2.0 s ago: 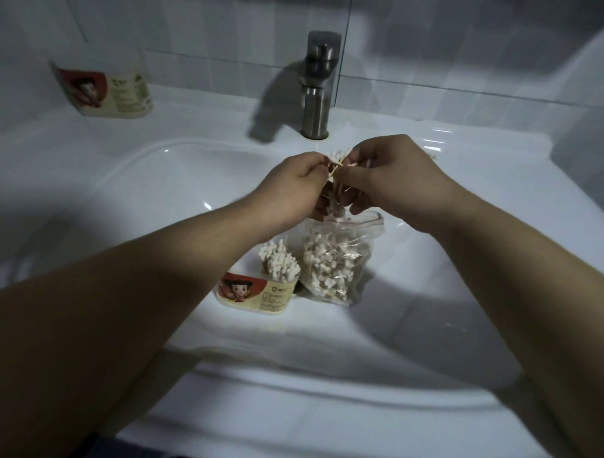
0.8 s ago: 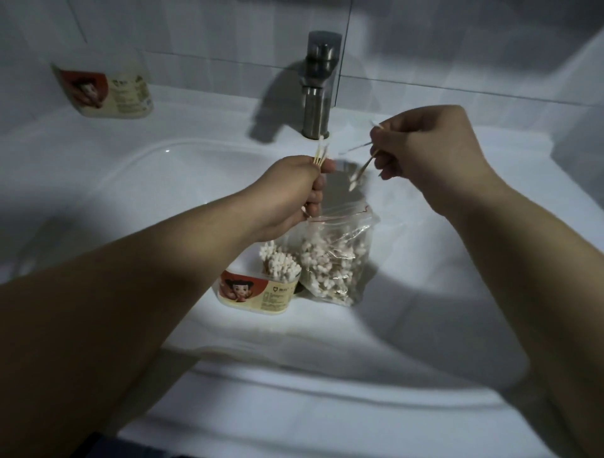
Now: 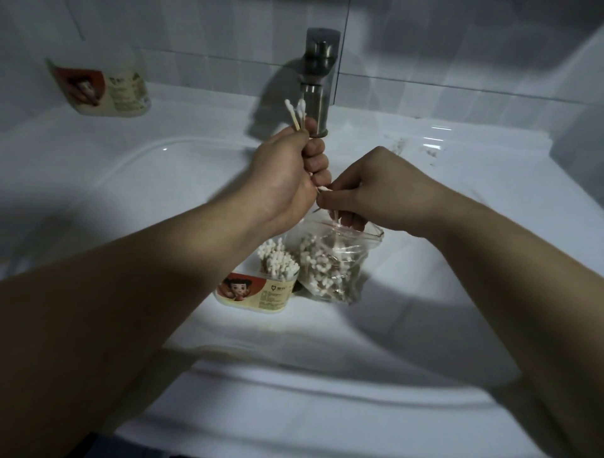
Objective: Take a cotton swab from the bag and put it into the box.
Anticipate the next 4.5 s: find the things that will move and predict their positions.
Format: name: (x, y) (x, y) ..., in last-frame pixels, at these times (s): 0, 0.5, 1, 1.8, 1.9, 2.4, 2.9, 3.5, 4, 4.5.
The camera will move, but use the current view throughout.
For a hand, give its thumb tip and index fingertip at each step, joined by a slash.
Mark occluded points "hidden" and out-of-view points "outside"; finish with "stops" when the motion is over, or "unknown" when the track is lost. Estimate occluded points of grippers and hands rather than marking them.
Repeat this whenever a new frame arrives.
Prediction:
bunch of cotton swabs: (300, 130) (294, 140) (290, 143) (295, 147) (307, 157) (319, 158) (320, 169) (323, 172) (316, 170) (323, 170)
left hand: (310, 144)/(316, 130) (296, 121)/(312, 143) (291, 136)/(310, 141) (300, 134)/(314, 150) (311, 137)/(326, 158) (330, 144)/(343, 167) (348, 187)/(341, 187) (340, 175)/(345, 187) (331, 166)/(347, 185) (340, 173)/(347, 189)
right hand: (321, 199)/(336, 218) (331, 177)/(344, 202) (331, 187)/(343, 205) (336, 161)/(340, 179) (336, 159)/(336, 174) (349, 139)/(341, 158) (364, 124)/(341, 144) (340, 151)/(337, 180) (346, 149)/(340, 149) (343, 145)/(321, 159)

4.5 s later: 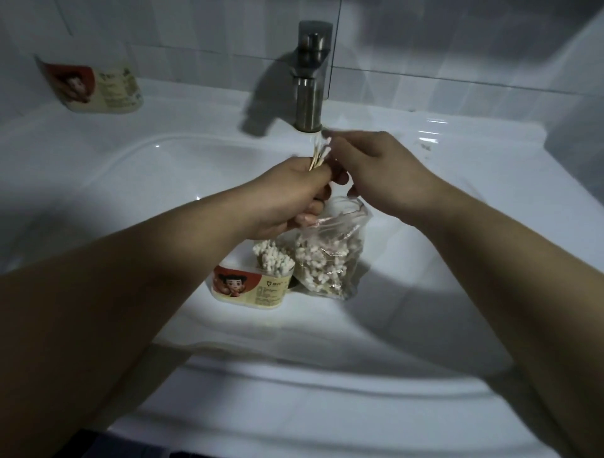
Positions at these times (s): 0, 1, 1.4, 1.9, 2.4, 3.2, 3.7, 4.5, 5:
bunch of cotton swabs: (316, 164) (296, 162) (296, 160) (301, 168) (307, 176) (310, 171) (309, 155) (285, 136) (278, 133)
left hand: (333, 167)/(341, 183) (300, 125)/(310, 156) (303, 127)/(312, 155) (312, 134)/(319, 166) (319, 157)/(318, 182) (322, 144)/(340, 166) (332, 151)/(337, 165) (297, 114)/(306, 141) (288, 109)/(302, 127)
right hand: (336, 139)/(315, 154) (319, 233)/(321, 239) (333, 239)/(339, 247) (325, 223)/(324, 240) (331, 187)/(331, 195) (336, 149)/(333, 157) (347, 145)/(346, 144) (303, 181)/(316, 202) (307, 190)/(314, 205)

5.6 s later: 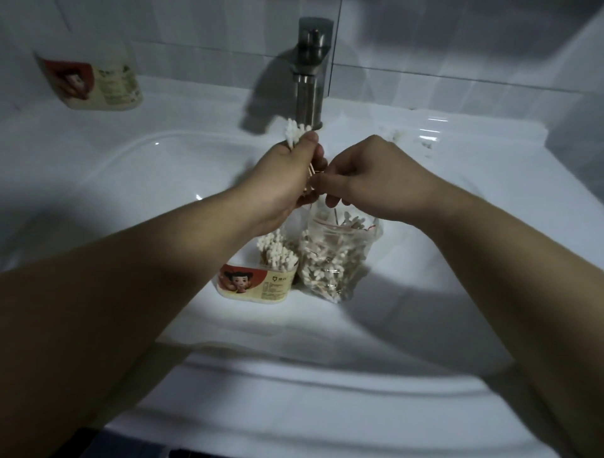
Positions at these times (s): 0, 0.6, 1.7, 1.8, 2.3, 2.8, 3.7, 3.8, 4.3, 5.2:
bunch of cotton swabs: (302, 151) (305, 152) (312, 167) (309, 163) (307, 156) (322, 171) (319, 172) (321, 168) (314, 164) (303, 161)
left hand: (311, 133)/(322, 155) (320, 138)/(332, 159) (327, 149)/(338, 178) (325, 141)/(339, 176) (322, 147)/(332, 175) (340, 170)/(347, 193) (330, 164)/(344, 184) (332, 165)/(346, 184) (331, 156)/(338, 176) (332, 145)/(330, 159)
right hand: (316, 178)/(325, 199) (342, 230)/(328, 230) (350, 158)/(346, 151) (358, 151)/(355, 143) (349, 169)/(342, 163) (354, 143)/(350, 139) (342, 161)/(338, 136) (345, 160)/(330, 141) (336, 172)/(309, 151) (308, 222)/(302, 124)

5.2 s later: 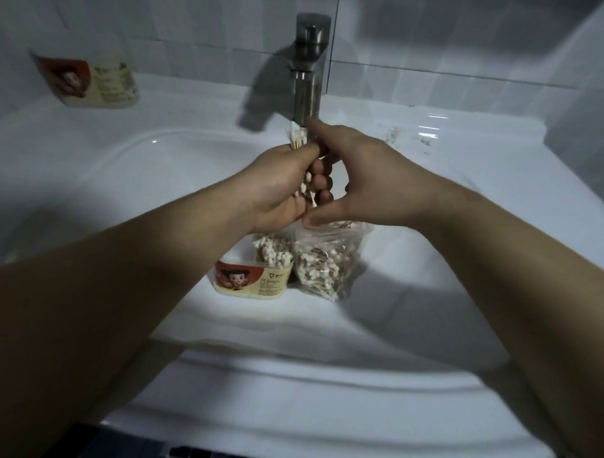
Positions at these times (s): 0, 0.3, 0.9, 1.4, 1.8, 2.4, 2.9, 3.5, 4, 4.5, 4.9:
bunch of cotton swabs: (301, 159) (302, 156) (291, 164) (284, 154) (288, 153) (292, 157) (298, 167) (302, 170) (303, 162) (287, 158) (301, 157)
left hand: (330, 142)/(328, 156) (331, 150)/(335, 157) (312, 139)/(314, 158) (292, 113)/(301, 147) (299, 115)/(309, 148) (309, 124)/(318, 157) (317, 134)/(325, 167) (321, 141)/(341, 172) (329, 141)/(339, 171) (306, 129)/(313, 159) (322, 135)/(330, 163)
right hand: (306, 220)/(300, 121) (302, 203)/(304, 120) (307, 197)/(311, 130) (330, 228)/(308, 233) (329, 215)/(330, 231) (337, 212)/(320, 220) (325, 225)/(318, 238) (336, 158)/(335, 160) (345, 134)/(344, 137) (354, 127)/(351, 130) (333, 147)/(333, 139)

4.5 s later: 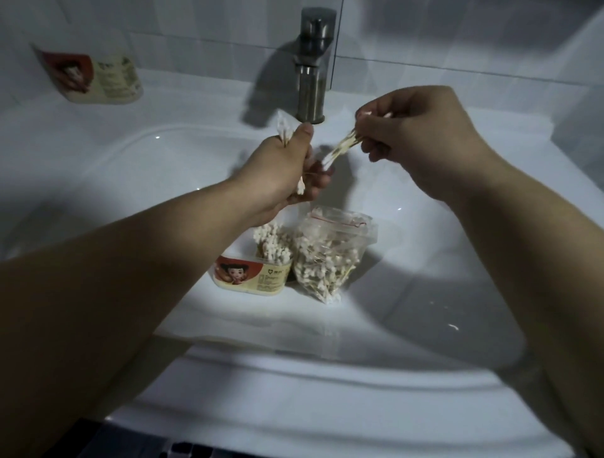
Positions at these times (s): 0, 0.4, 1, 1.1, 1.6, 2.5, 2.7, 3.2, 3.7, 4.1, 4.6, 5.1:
bunch of cotton swabs: (292, 154) (305, 153) (306, 150) (295, 141) (294, 141) (305, 160) (308, 164) (316, 166) (322, 165) (316, 162) (311, 158) (304, 147)
left hand: (310, 125)/(318, 155) (327, 131)/(335, 159) (326, 143)/(333, 159) (316, 131)/(323, 147) (306, 115)/(317, 137) (321, 135)/(330, 161) (324, 139)/(333, 164) (335, 140)/(349, 173) (346, 153)/(352, 174) (334, 149)/(349, 159) (330, 145)/(341, 158) (322, 138)/(332, 152)
right hand: (360, 123)/(357, 125) (338, 143)/(338, 135) (352, 171)/(319, 153) (350, 179)/(321, 170) (328, 228)/(316, 237) (347, 201)/(334, 201) (348, 183)/(341, 180) (353, 152)/(350, 147) (363, 117)/(358, 120) (356, 124)/(353, 120) (350, 149)/(327, 133) (325, 213)/(361, 224)

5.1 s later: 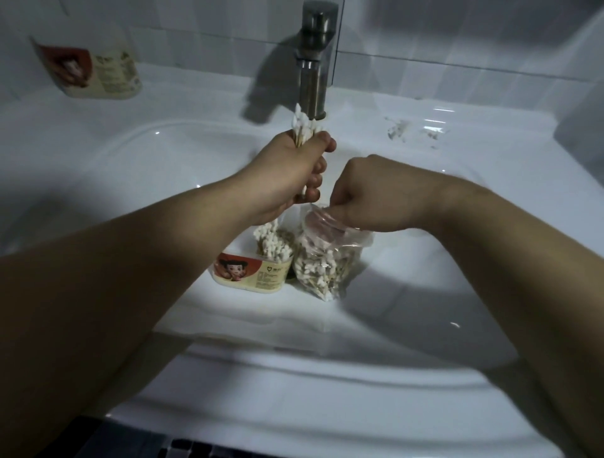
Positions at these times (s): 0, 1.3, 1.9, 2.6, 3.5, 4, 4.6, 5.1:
bunch of cotton swabs: (305, 144) (315, 153) (314, 169) (320, 164) (318, 167) (324, 162) (324, 169) (317, 177)
clear zip bag of cotton swabs: (328, 252) (335, 253) (337, 252) (342, 250) stops
left hand: (323, 134)/(333, 148) (333, 145)/(338, 165) (327, 167)/(325, 186) (342, 158)/(340, 179) (340, 152)/(348, 169) (337, 160)/(338, 173) (347, 166)/(343, 187) (342, 174)/(334, 197)
right hand: (326, 209)/(362, 221) (341, 209)/(341, 216) (351, 180)/(341, 184) (350, 160)/(342, 161) (367, 150)/(360, 149) (372, 117)/(350, 148) (353, 105)/(329, 114) (354, 184)/(350, 201)

